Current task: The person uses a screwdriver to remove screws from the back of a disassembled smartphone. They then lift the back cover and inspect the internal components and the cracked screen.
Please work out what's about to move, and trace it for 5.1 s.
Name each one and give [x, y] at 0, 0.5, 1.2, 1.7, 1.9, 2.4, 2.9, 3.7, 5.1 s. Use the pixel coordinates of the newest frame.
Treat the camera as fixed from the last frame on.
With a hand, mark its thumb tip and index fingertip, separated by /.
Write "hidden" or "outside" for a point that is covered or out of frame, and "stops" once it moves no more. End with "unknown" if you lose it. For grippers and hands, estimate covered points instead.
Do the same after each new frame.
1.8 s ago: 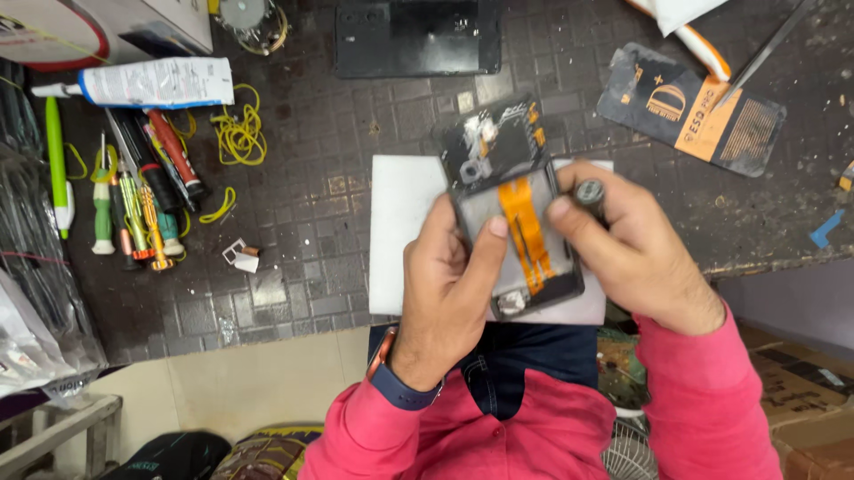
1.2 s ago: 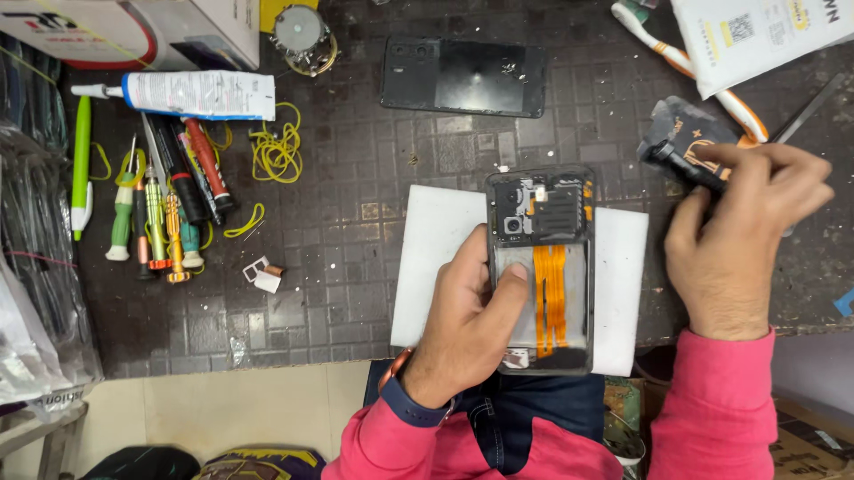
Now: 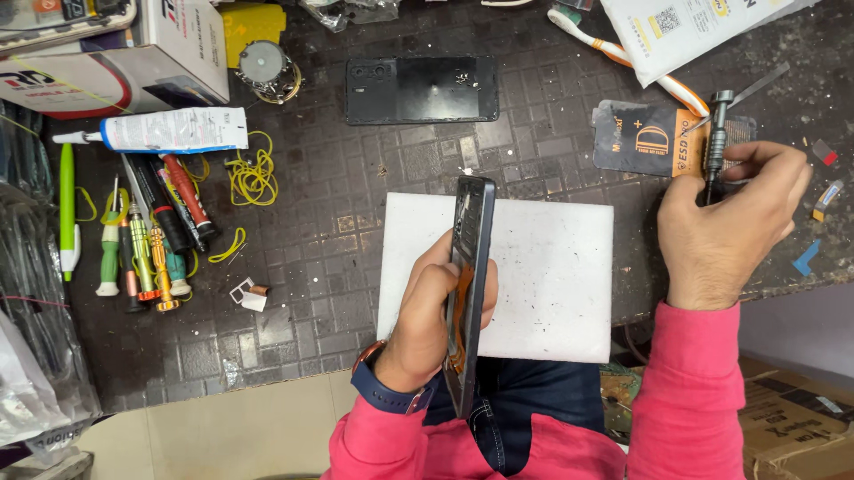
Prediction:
disassembled smartphone with cracked screen: [470, 293] [483, 298] [502, 300] [576, 302] [588, 286] [557, 288] [484, 298] [482, 293] [478, 293]
grey metal screwdriver: [717, 147] [716, 127] [710, 78] stops
left hand: [454, 274]/[488, 263] [458, 282]/[504, 241] [468, 270]/[499, 245] [449, 239]/[472, 292] [456, 240]/[459, 298] [498, 292]/[477, 265] [456, 275]/[425, 220] [473, 268]/[430, 228] [484, 279]/[432, 227]
right hand: [710, 194]/[733, 166] [738, 182]/[753, 168] [539, 269]/[535, 271] [553, 295]/[578, 276] [572, 282]/[594, 268] [567, 317]/[599, 280] [527, 337]/[555, 329] [568, 355]/[567, 334] [561, 354]/[554, 333]

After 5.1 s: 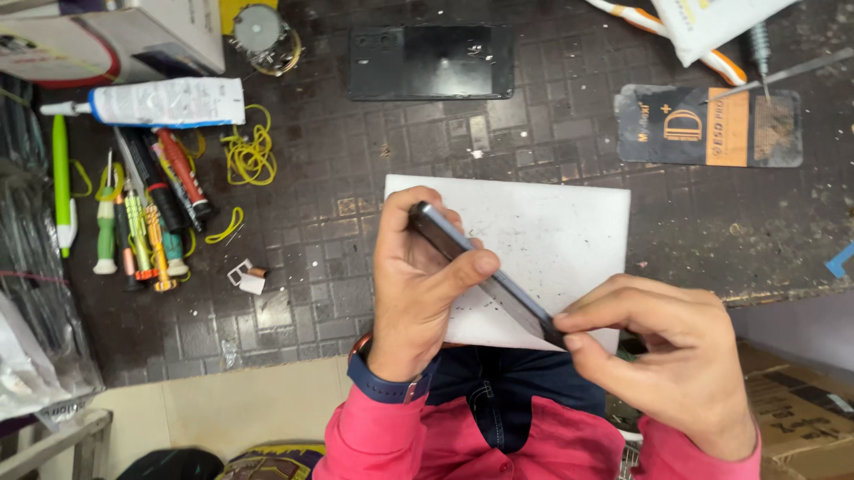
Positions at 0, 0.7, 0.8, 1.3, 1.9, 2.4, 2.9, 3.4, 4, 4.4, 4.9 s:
disassembled smartphone with cracked screen: [488, 275] [497, 270] [497, 271] [496, 274] [490, 277] [484, 270] [523, 219] [563, 275] [586, 321] [585, 297] [549, 244]
left hand: [496, 261]/[442, 203] [499, 252]/[444, 196] [500, 253]/[445, 198] [502, 256]/[446, 201] [505, 268]/[449, 209] [466, 233]/[453, 199] [500, 259]/[471, 178] [532, 303]/[506, 299] [542, 309]/[514, 289] [523, 282]/[504, 254] [557, 301]/[463, 208]
right hand: [575, 342]/[568, 321] [593, 350]/[586, 320] [594, 351]/[583, 321] [594, 356]/[579, 320] [575, 349]/[552, 313] [560, 331]/[554, 311] [573, 278]/[569, 250] [657, 268]/[699, 233] [670, 376]/[767, 344] [685, 342]/[780, 341] [644, 260]/[677, 249]

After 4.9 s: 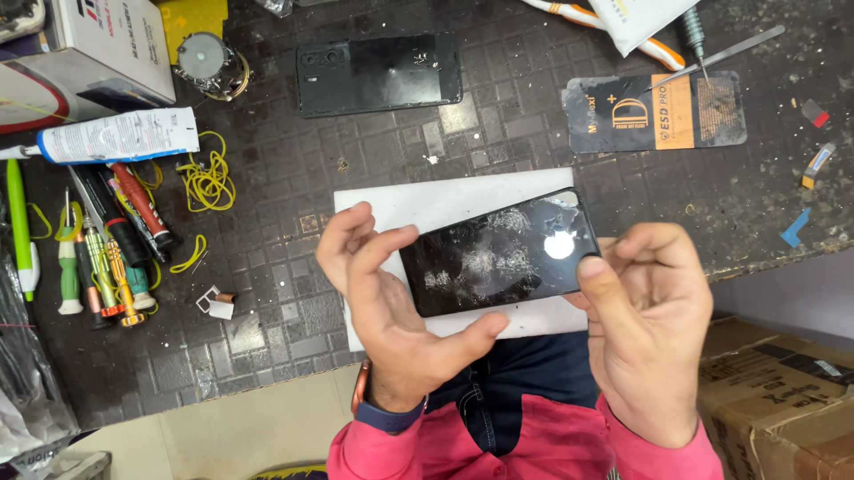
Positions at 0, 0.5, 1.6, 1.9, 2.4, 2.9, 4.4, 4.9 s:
disassembled smartphone with cracked screen: [499, 253] [519, 283] [522, 288] [520, 283] [524, 282] [527, 286] [447, 299] [446, 296]
left hand: [511, 309]/[410, 227] [557, 314]/[520, 229] [556, 313]/[528, 238] [547, 313]/[531, 233] [537, 302]/[528, 231] [514, 301]/[523, 234] [471, 333]/[446, 251] [470, 335]/[446, 250]
right hand: [592, 260]/[622, 247] [637, 269]/[618, 250] [622, 262]/[614, 255] [619, 260]/[612, 249] [633, 253]/[610, 245] [634, 257]/[619, 244] [534, 281]/[526, 274] [527, 287]/[522, 270]

